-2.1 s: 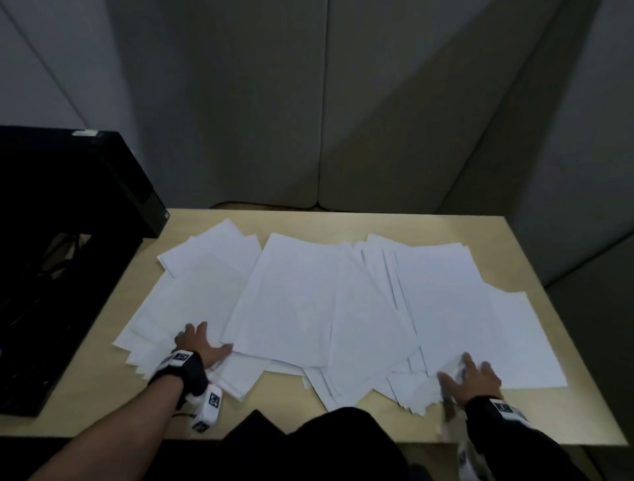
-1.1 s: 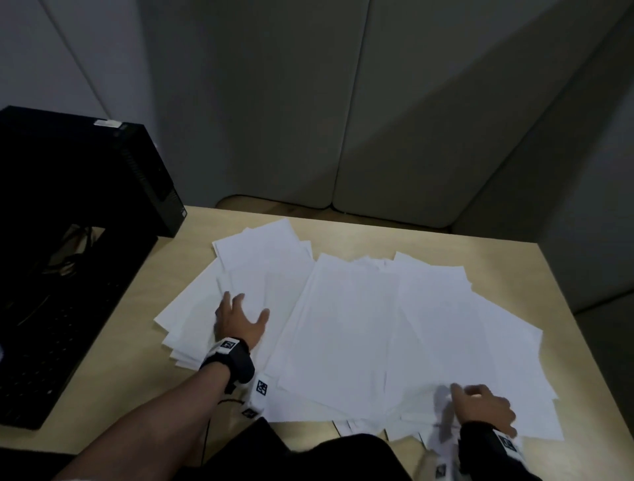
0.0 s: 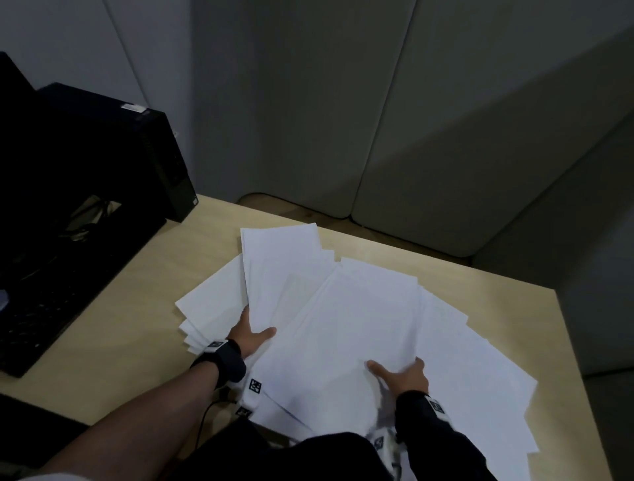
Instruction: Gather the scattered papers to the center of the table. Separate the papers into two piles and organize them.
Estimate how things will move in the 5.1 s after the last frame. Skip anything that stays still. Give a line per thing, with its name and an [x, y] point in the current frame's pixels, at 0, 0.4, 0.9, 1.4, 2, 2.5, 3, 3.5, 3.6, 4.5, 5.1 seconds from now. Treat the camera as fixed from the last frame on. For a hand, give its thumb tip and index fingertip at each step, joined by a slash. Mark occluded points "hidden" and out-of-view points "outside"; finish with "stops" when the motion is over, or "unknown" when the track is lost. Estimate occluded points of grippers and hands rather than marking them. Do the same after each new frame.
stack of white paper sheets: [335, 347] [328, 341] [391, 359] [333, 343] [312, 352] [303, 358] [311, 343] [301, 354] [302, 353] [329, 299] [343, 289]
bunch of loose white sheets: [253, 293] [222, 283] stops
left hand: [275, 327]/[250, 306] [255, 321]/[249, 323] [245, 311]/[232, 302] [275, 283]/[274, 292] [259, 293]/[251, 288] [263, 314]/[267, 302] [276, 309]/[267, 299] [273, 341]/[279, 327] [270, 343]/[275, 332] [281, 272]/[290, 260] [294, 268]/[297, 248]
right hand: [368, 364]/[408, 364] [374, 370]/[383, 358] [421, 398]/[428, 390] [343, 375]/[351, 371] [322, 391]/[336, 384] [312, 377]/[328, 369] [323, 359]/[335, 349] [337, 346]/[341, 371] [336, 365]/[346, 368] [359, 307]/[367, 300] [355, 310]/[369, 303]

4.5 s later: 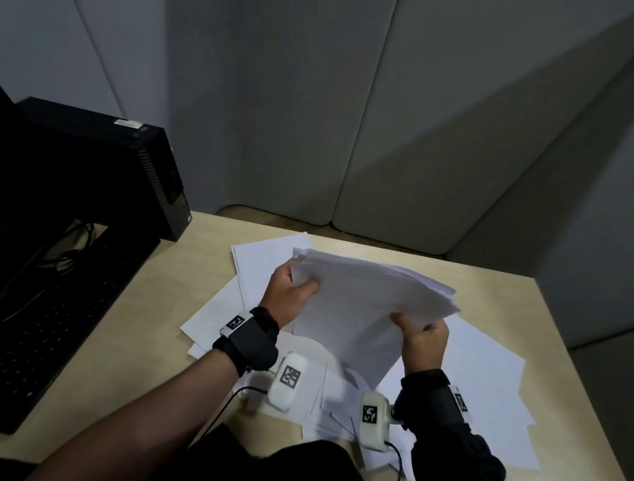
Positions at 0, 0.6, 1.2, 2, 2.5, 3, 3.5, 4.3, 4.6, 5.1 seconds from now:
stack of white paper sheets: [362, 307] [371, 296] [363, 308] [351, 365] [375, 357] [361, 359] [373, 366] [345, 363] [352, 381] [353, 376]
bunch of loose white sheets: [240, 296] [240, 296] [240, 296] [240, 296] [256, 304] [262, 309] [281, 303] [288, 268] [325, 246] [299, 306]
left hand: [318, 285]/[322, 273] [327, 280]/[322, 260] [320, 300]/[319, 284] [276, 333]/[251, 324] [276, 337]/[253, 336] [287, 346]/[260, 340] [264, 309]/[247, 305] [251, 216]/[225, 219] [283, 189]/[272, 178] [345, 309]/[333, 291]
right hand: [394, 312]/[403, 305] [389, 315]/[401, 307] [393, 332]/[399, 319] [391, 400]/[397, 395] [408, 388]/[420, 389] [384, 382]/[405, 387] [406, 391]/[414, 379] [376, 386]/[384, 376] [382, 392]/[388, 382] [375, 377]/[388, 371]

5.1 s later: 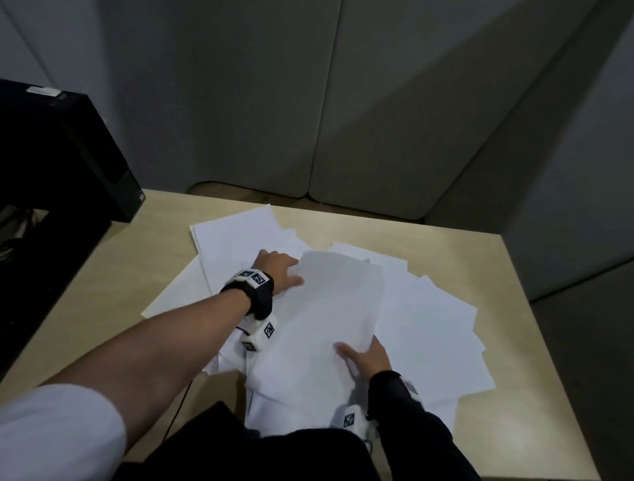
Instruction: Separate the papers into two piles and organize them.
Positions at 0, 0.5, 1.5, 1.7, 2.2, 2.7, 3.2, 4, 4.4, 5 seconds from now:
stack of white paper sheets: [317, 342] [317, 344] [339, 340] [337, 340] [331, 338] [325, 344] [319, 355] [308, 342] [303, 338] [320, 331]
bunch of loose white sheets: [223, 268] [223, 268] [203, 289] [201, 288] [209, 280] [229, 291] [235, 216] [223, 274] [236, 242] [215, 289]
left hand: [306, 278]/[295, 262] [278, 319]/[262, 314] [247, 343]/[238, 347] [246, 314]/[235, 307] [271, 298]/[262, 301] [237, 311]/[227, 306] [211, 211]/[204, 203] [234, 282]/[202, 287] [222, 257]/[214, 251] [278, 327]/[270, 312]
right hand: [338, 342]/[352, 335] [351, 372]/[352, 349] [350, 359]/[371, 362] [353, 361]/[373, 362] [346, 366]/[358, 363] [351, 367]/[357, 360] [346, 374]/[356, 357] [339, 362]/[351, 356] [344, 361]/[352, 352] [362, 322]/[361, 341]

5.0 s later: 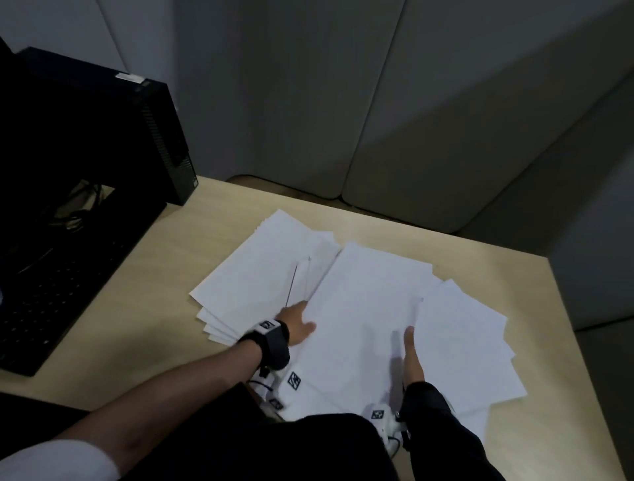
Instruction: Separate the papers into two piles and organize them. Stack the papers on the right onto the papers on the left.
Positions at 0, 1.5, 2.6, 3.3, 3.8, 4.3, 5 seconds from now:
stack of white paper sheets: [357, 332] [339, 345] [339, 368] [347, 338] [296, 323] [275, 323] [276, 324]
bunch of loose white sheets: [464, 347] [464, 347] [464, 347] [464, 347] [464, 347] [429, 358] [421, 352]
bunch of loose white sheets: [260, 278] [278, 272] [326, 283] hidden hidden hidden hidden
left hand: [316, 323]/[307, 307] [269, 275]/[246, 272] [299, 275]/[295, 266] [311, 306]/[277, 291] [266, 307]/[261, 294] [255, 310]/[248, 299] [252, 313]/[246, 301]
right hand: [402, 328]/[396, 348] [373, 372]/[382, 361] [398, 335]/[390, 350] [377, 364]/[379, 346] [363, 331]/[379, 317] [437, 392]/[489, 426] [437, 371]/[471, 391]

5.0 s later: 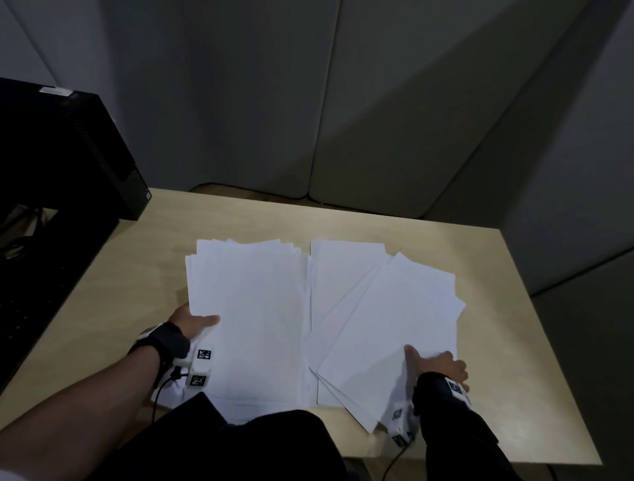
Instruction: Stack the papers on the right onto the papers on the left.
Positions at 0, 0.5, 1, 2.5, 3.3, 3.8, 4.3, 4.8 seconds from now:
stack of white paper sheets: [248, 327] [248, 326] [249, 327] [231, 322] [227, 321] [227, 321] [228, 322] [232, 320]
bunch of loose white sheets: [386, 332] [380, 319] [379, 315] [361, 328] [380, 336] [379, 336] [375, 332] [396, 295]
left hand: [220, 319]/[214, 308] [220, 318]/[213, 307] [220, 320]/[213, 309] [198, 316]/[192, 307] stops
right hand: [408, 349]/[441, 363] [394, 338]/[410, 335] [404, 325]/[418, 322] [384, 343]/[394, 326] [406, 359]/[418, 360] [417, 347]/[443, 366] [401, 349]/[429, 358] [425, 325]/[427, 313]

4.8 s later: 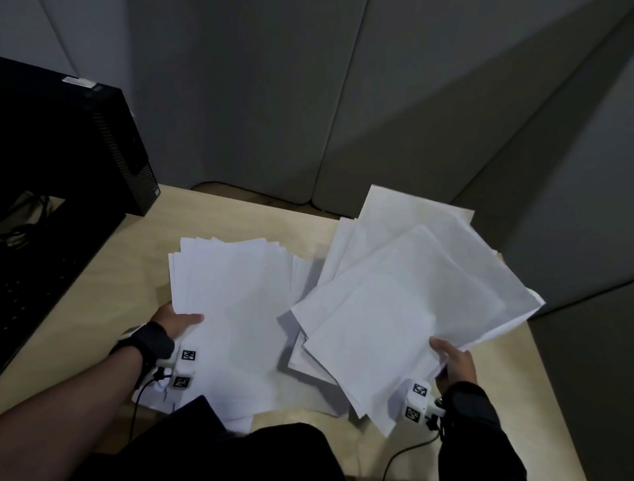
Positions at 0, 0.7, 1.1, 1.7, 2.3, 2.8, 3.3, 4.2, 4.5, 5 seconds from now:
stack of white paper sheets: [233, 325] [266, 339] [270, 330] [262, 337] [269, 331] [270, 332] [254, 329] [266, 329] [259, 330] [246, 332]
bunch of loose white sheets: [401, 312] [291, 327] [300, 323] [395, 278] [328, 331] [323, 336] [337, 278] [346, 336] [361, 326] [334, 317]
left hand: [204, 319]/[197, 309] [207, 298]/[212, 302] [233, 320]/[219, 308] [227, 324]/[214, 309] [226, 302]/[213, 302] [230, 320]/[206, 308] [230, 319]/[207, 307] [227, 333]/[221, 322] [217, 332]/[213, 318] [227, 322]/[221, 310]
right hand: [428, 345]/[430, 333] [319, 328]/[345, 326] [340, 315]/[349, 310] [432, 259]/[427, 249] [336, 324]/[347, 330] [350, 359]/[344, 348] [301, 299]/[291, 293] [337, 350]/[367, 360] [367, 341]/[381, 343] [359, 317]/[365, 308]

